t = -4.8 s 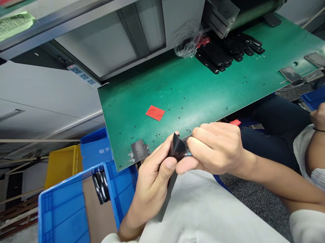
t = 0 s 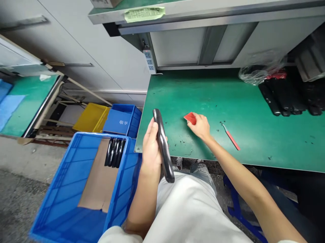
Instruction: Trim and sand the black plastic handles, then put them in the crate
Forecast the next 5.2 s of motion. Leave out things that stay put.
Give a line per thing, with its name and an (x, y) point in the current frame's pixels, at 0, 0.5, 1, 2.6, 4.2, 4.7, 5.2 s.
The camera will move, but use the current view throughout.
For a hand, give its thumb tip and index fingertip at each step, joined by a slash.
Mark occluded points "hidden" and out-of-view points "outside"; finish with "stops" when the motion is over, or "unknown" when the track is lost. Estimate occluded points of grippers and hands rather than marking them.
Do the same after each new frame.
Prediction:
black plastic handle: (163, 144) (187, 164) (188, 191) (171, 141) hidden (180, 164) hidden
red sanding pad: (190, 118) (195, 190) (224, 116) (158, 235) (225, 168) outside (212, 143)
left hand: (157, 122)/(156, 117) (201, 134)/(202, 131) (207, 171)/(212, 164) (157, 122)/(160, 124) unknown
right hand: (186, 118)/(190, 113) (190, 191)/(180, 189) (216, 139)/(208, 129) (173, 224)/(166, 220) (217, 182)/(217, 167) outside/(168, 226) (218, 160)/(206, 144)

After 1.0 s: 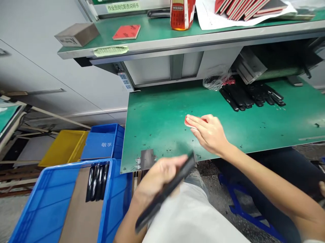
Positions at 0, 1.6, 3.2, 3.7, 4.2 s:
black plastic handle: (167, 191) (154, 152) hidden (164, 171) hidden
red sanding pad: (189, 122) (142, 241) (190, 163) outside (184, 145)
left hand: (177, 168)/(185, 163) (138, 137)/(140, 138) unknown
right hand: (189, 141)/(181, 134) (163, 233)/(154, 230) (188, 176)/(179, 162) outside/(155, 234) (189, 157)/(178, 147)

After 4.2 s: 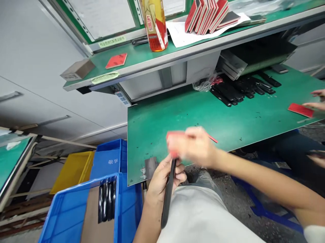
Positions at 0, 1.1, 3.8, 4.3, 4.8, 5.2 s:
red sanding pad: (176, 144) (203, 133) (167, 130) stops
right hand: (180, 154)/(170, 146) (214, 142)/(201, 128) (174, 155)/(165, 149) (193, 140)/(196, 140) (219, 133)/(220, 133) (254, 108)/(251, 110)

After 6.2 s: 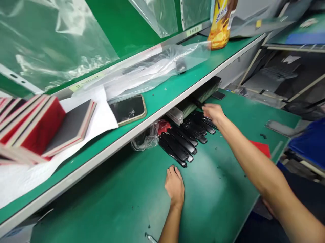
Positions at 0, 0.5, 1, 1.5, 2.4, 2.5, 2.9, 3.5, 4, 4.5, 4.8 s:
red-handled trimming knife: (158, 242) (158, 242) (158, 242) (158, 242) outside outside hidden hidden hidden hidden hidden
left hand: (177, 170)/(173, 168) outside outside outside unknown

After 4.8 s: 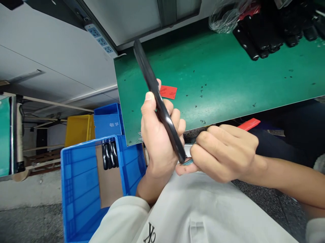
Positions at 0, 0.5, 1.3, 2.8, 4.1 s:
red-handled trimming knife: (223, 141) (217, 151) (242, 138) (239, 135) (244, 134)
black plastic handle: (160, 105) (150, 97) (174, 121) (176, 124) (188, 137)
left hand: (151, 89)/(164, 84) (135, 98)/(144, 81) (187, 138)/(204, 132) (188, 140)/(199, 122) (200, 155)/(207, 124)
right hand: (175, 160)/(199, 154) (183, 156)/(187, 150) (220, 176)/(215, 148) (192, 162)/(219, 152) (198, 161)/(227, 150)

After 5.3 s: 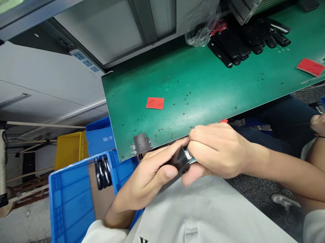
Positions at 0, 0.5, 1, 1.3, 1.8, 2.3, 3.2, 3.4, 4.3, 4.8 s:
red-handled trimming knife: (208, 140) (203, 145) (208, 144) (210, 146) (212, 129) (213, 135) (219, 133) (222, 134) (215, 144) (212, 144)
black plastic handle: (168, 171) (167, 173) (167, 172) (166, 178) (168, 179) (168, 181) (167, 183) (168, 184) (172, 183) (173, 179)
left hand: (179, 177)/(190, 139) (178, 184)/(189, 136) (174, 178)/(187, 134) (171, 166)/(185, 134) (169, 157)/(179, 131) (171, 156)/(180, 132) (176, 165)/(185, 135) (176, 167)/(186, 136) (173, 157)/(177, 130) (172, 146)/(174, 122)
right hand: (180, 180)/(201, 159) (179, 188)/(199, 159) (181, 191)/(200, 164) (181, 184)/(200, 163) (173, 179)/(194, 146) (170, 171)/(196, 150) (176, 188)/(204, 153) (174, 181)/(207, 155) (183, 182)/(199, 159) (174, 181)/(195, 155)

